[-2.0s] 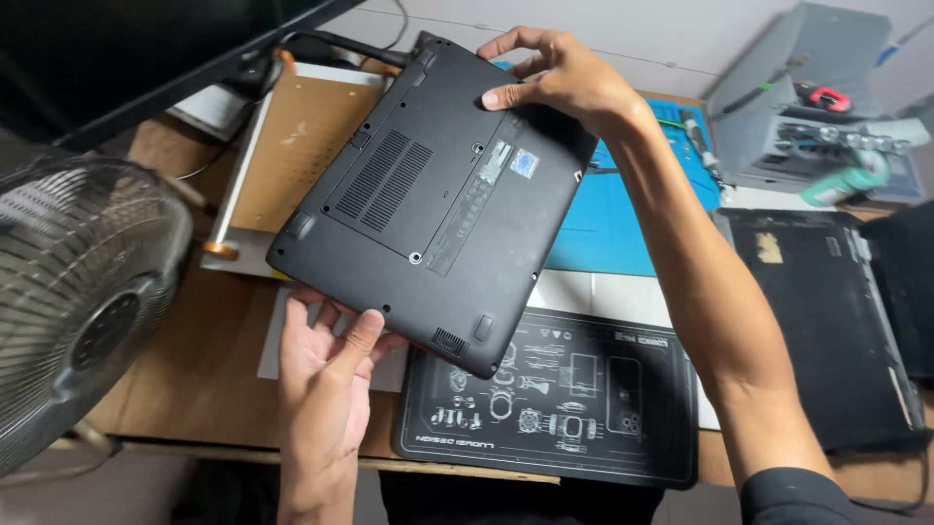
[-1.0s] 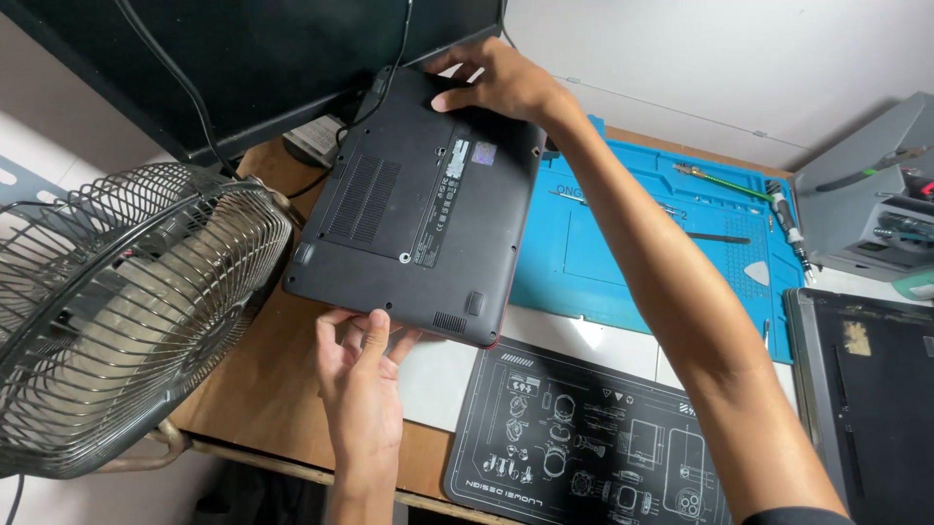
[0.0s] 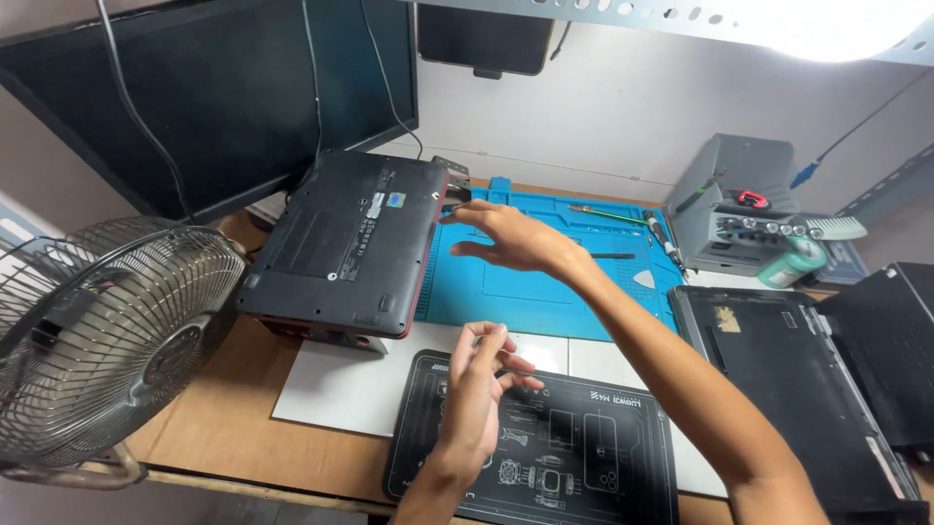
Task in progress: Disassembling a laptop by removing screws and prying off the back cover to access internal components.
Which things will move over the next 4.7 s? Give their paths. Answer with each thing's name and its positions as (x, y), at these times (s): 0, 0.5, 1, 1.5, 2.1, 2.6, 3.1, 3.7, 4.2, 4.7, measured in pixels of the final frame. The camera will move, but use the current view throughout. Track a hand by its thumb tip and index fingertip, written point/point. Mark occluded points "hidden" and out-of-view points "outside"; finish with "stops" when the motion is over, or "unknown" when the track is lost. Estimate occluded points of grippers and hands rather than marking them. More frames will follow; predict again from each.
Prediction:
black laptop body: (788, 386) (788, 386) (764, 408) (761, 408) (769, 400) (675, 339) (544, 310) (535, 312) stops
black laptop back cover: (785, 391) (785, 391) (757, 407) (755, 409) (764, 401) (669, 346) (544, 318) (534, 319) stops
left hand: (501, 329)/(504, 336) (663, 325)/(656, 325) (739, 318)/(732, 299) (746, 304)/(715, 286) (783, 286)/(727, 283) (610, 261)/(566, 282) (460, 266)/(438, 306) (458, 275)/(431, 299) (470, 310)/(433, 293) (400, 315)/(425, 300)
right hand: (452, 251)/(438, 222) (642, 306)/(635, 276) (795, 454)/(810, 421) (832, 514)/outside (839, 512)/(856, 518) (795, 402)/(804, 398) (641, 314)/(651, 312) (620, 306)/(641, 316) (600, 280)/(635, 292) (426, 159)/(421, 172)

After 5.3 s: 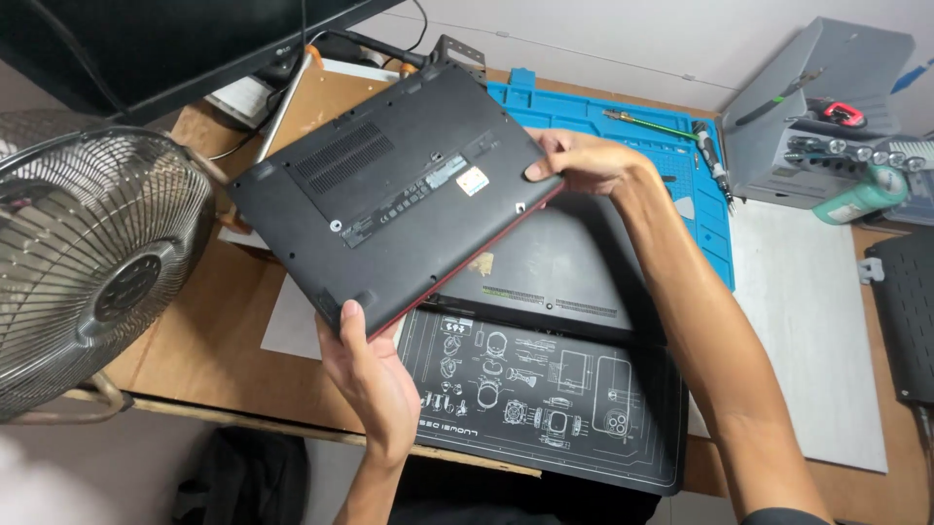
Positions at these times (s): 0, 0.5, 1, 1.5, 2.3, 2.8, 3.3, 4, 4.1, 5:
black laptop with red trim: (397, 197) (602, 235) (805, 340) (828, 354) (858, 346) (821, 327) stops
black laptop body: (562, 270) (562, 270) (562, 270) (562, 270) (562, 270) (562, 251) (550, 249) stops
black laptop back cover: (562, 273) (562, 273) (562, 273) (562, 273) (562, 273) (563, 259) (549, 256) stops
metal pry tool: (690, 305) (690, 305) (690, 305) (690, 305) (690, 305) (690, 276) (777, 220) (780, 229) (759, 202) (733, 199)
left hand: (348, 306)/(333, 266) (514, 260)/(515, 228) (741, 247)/(701, 242) (768, 254)/(737, 236) (778, 260)/(793, 244) (511, 165)/(530, 160) (465, 181)/(484, 173) (467, 191)/(475, 172) (469, 192)/(474, 168) (468, 190)/(470, 166)
right hand: (526, 175)/(568, 171) (710, 296)/(704, 269) (842, 445)/(819, 435) (868, 437)/(828, 449) (839, 414)/(854, 474) (695, 308)/(705, 280) (773, 230)/(787, 194) (748, 237)/(714, 249) (732, 232)/(748, 211) (721, 233)/(726, 221)

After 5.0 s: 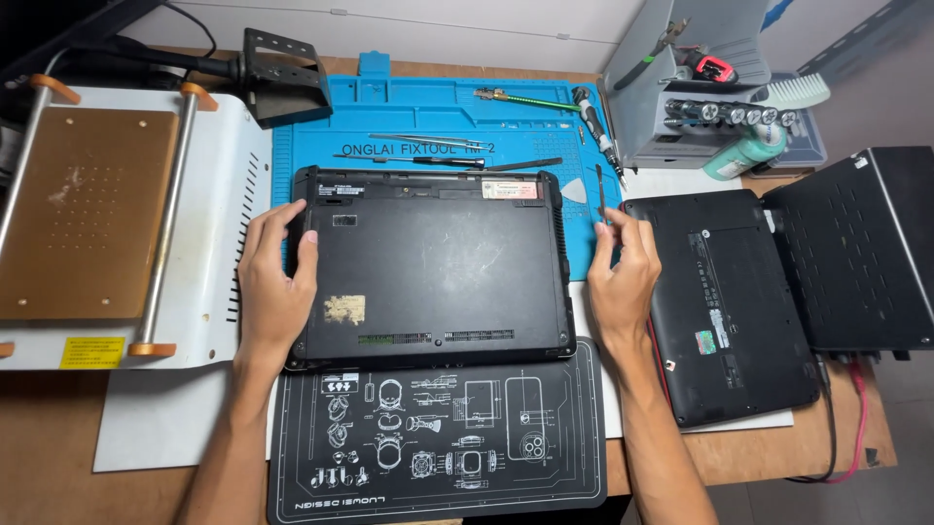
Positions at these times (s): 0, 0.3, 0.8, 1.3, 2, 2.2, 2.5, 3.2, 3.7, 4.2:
metal pry tool: (601, 197) (586, 227) hidden hidden (589, 274) stops
left hand: (307, 231)/(303, 201) (309, 231)/(299, 197) (327, 231)/(293, 186) (323, 230)/(283, 177) (326, 232)/(287, 186) (328, 234)/(287, 185) (323, 233)/(288, 184) (326, 241)/(286, 194) (343, 244)/(284, 199) (358, 252)/(304, 193)
right hand: (604, 225)/(607, 211) (585, 239)/(592, 221) (551, 203)/(565, 188) (533, 182)/(558, 192) (561, 203)/(560, 177) (541, 205)/(546, 179) (538, 206)/(548, 183) (536, 206)/(547, 186) (541, 204)/(547, 183) (529, 211)/(539, 193)

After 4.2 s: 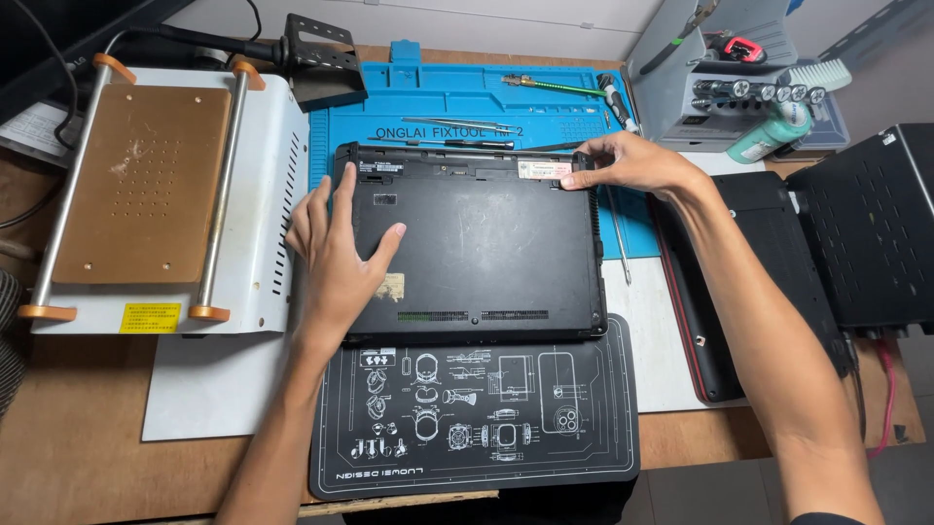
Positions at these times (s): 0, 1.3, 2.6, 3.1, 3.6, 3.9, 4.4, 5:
black laptop back cover: (470, 254) (474, 256) (564, 187) (722, 287) (758, 279) stops
black screwdriver with blue cap: (470, 144) (470, 144) (470, 144) (470, 144) (470, 144) (472, 144) (476, 144) (536, 72)
left hand: (399, 226)/(349, 167) (506, 336)/(505, 305) (549, 297)/(539, 274) (691, 305)/(679, 287) (732, 294)/(696, 247) (579, 199)/(582, 138) (404, 103)/(391, 63) (411, 102)/(404, 66)
right hand: (562, 187)/(569, 172) (517, 176)/(532, 183) (694, 206)/(701, 157) (795, 293)/(801, 280) (792, 293)/(818, 260) (737, 250)/(745, 213) (523, 158)/(514, 134) (537, 64)/(550, 48)

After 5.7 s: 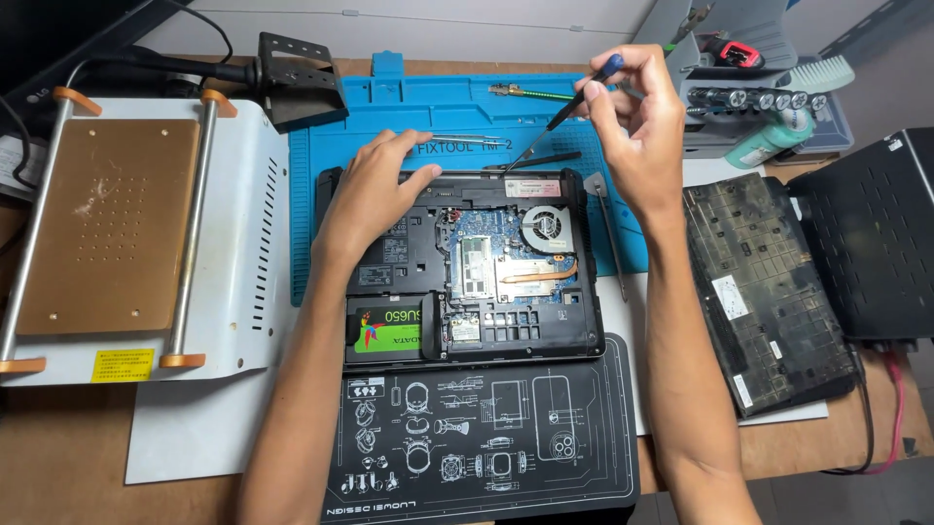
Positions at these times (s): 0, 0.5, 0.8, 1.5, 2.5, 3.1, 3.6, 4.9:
black screwdriver with blue cap: (566, 111) (543, 121) (546, 125) (539, 113) (558, 102) (529, 90) (538, 88) (546, 61)
silver tweezers: (464, 140) (464, 140) (464, 140) (464, 140) (438, 125) (390, 121) (390, 137) (389, 137)
left hand: (435, 167)/(430, 136) (430, 166)/(423, 137) (421, 161)/(416, 131) (417, 171)/(404, 139) (399, 117)/(398, 120) (338, 111)/(350, 95) (374, 132)/(382, 118) (391, 129)/(375, 134)
right hand: (593, 82)/(598, 70) (523, 115)/(572, 84) (555, 100)/(584, 84) (531, 79)/(568, 72) (567, 76)/(600, 58) (539, 71)/(560, 35) (533, 79)/(569, 33) (561, 54)/(610, 9)

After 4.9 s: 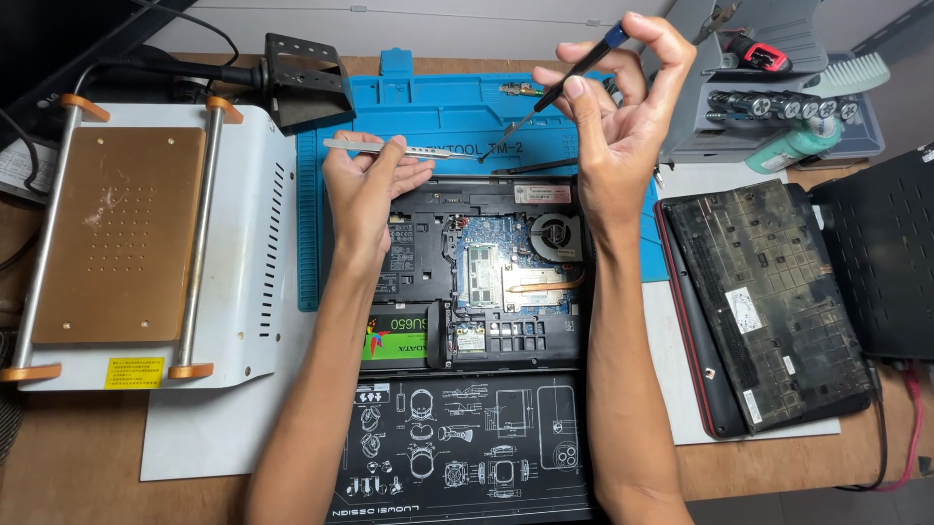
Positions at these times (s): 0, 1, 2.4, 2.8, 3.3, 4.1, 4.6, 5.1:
black screwdriver with blue cap: (559, 88) (563, 88) (445, 128) (434, 132) (419, 134) (406, 124) stops
silver tweezers: (397, 149) (380, 135) (356, 120) (336, 112) (315, 109) (309, 110) (327, 118) (315, 115)
left hand: (399, 139)/(382, 143) (388, 127)/(386, 126) (338, 114)/(358, 106) (317, 106)/(332, 97) (296, 98)/(320, 95) (289, 98)/(312, 96) (308, 103)/(327, 102) (308, 108)/(313, 102)
right hand: (575, 76)/(628, 32) (584, 68)/(641, 33) (451, 125)/(476, 88) (442, 129)/(465, 93) (410, 119)/(450, 88) (394, 93)/(428, 70) (381, 108)/(408, 66) (384, 99)/(407, 64)

